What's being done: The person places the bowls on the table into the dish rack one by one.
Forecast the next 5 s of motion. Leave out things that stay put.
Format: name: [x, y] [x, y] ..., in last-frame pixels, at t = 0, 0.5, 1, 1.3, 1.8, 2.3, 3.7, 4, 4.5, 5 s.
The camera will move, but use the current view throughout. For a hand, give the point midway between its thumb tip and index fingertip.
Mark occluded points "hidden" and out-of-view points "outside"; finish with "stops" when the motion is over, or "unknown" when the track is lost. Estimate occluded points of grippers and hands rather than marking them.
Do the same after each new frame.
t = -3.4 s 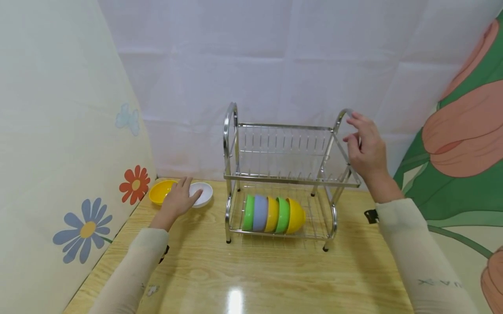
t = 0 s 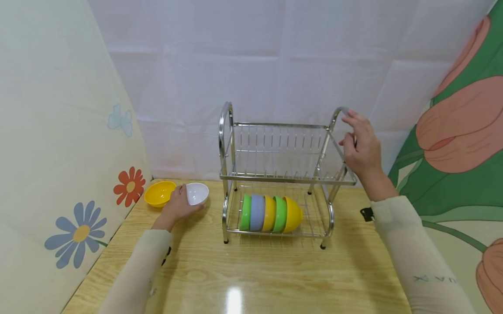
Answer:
white bowl: [196, 194] [195, 192] [195, 192] [194, 192] [192, 193] [191, 195] [198, 200] [201, 202] [207, 205] [215, 209]
left hand: [193, 196] [192, 195] [192, 194] [192, 195] [190, 195] [190, 196] [197, 201] [200, 204] [206, 209] [214, 213]

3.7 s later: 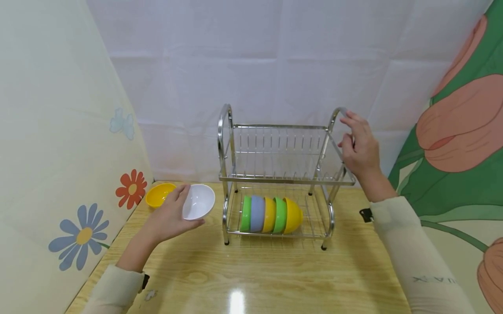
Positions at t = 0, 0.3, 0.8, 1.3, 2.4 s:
white bowl: [198, 201] [201, 204] [207, 207] [214, 211] [233, 216]
left hand: [197, 203] [200, 206] [206, 210] [214, 215] [235, 218]

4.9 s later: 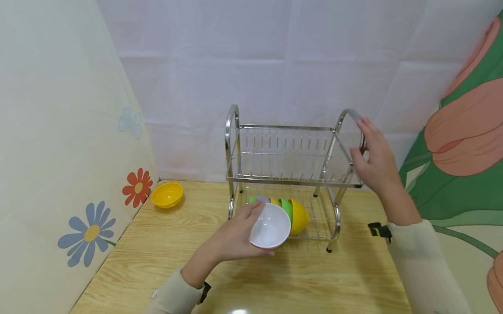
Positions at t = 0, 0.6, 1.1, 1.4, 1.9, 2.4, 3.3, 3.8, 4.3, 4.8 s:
white bowl: [270, 226] [272, 227] [275, 228] [275, 227] [278, 227] [280, 228] [283, 231] [284, 233] [288, 234] [298, 232]
left hand: [271, 229] [274, 230] [276, 231] [277, 230] [279, 231] [281, 232] [283, 233] [287, 236] [288, 238] [273, 230]
right hand: [360, 133] [367, 183] [328, 212] [312, 216] [301, 220] [297, 218] [293, 220] [295, 219] [298, 219] [306, 216]

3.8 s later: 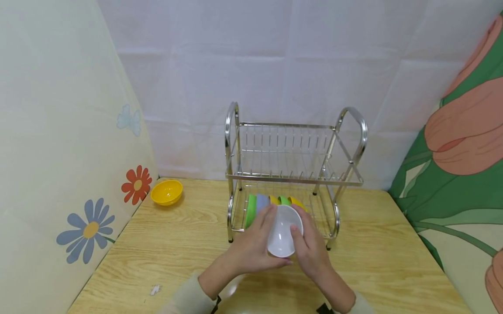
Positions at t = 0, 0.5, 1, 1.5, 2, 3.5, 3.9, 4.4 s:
white bowl: [284, 231] [288, 232] [298, 230] [310, 227] [318, 225] [322, 219] [318, 217] [314, 217]
left hand: [286, 234] [287, 236] [273, 228] [254, 218] [234, 205] [225, 147] [232, 129] [241, 117]
right hand: [295, 217] [298, 217] [306, 215] [316, 212] [326, 209] [328, 203] [323, 201] [318, 201]

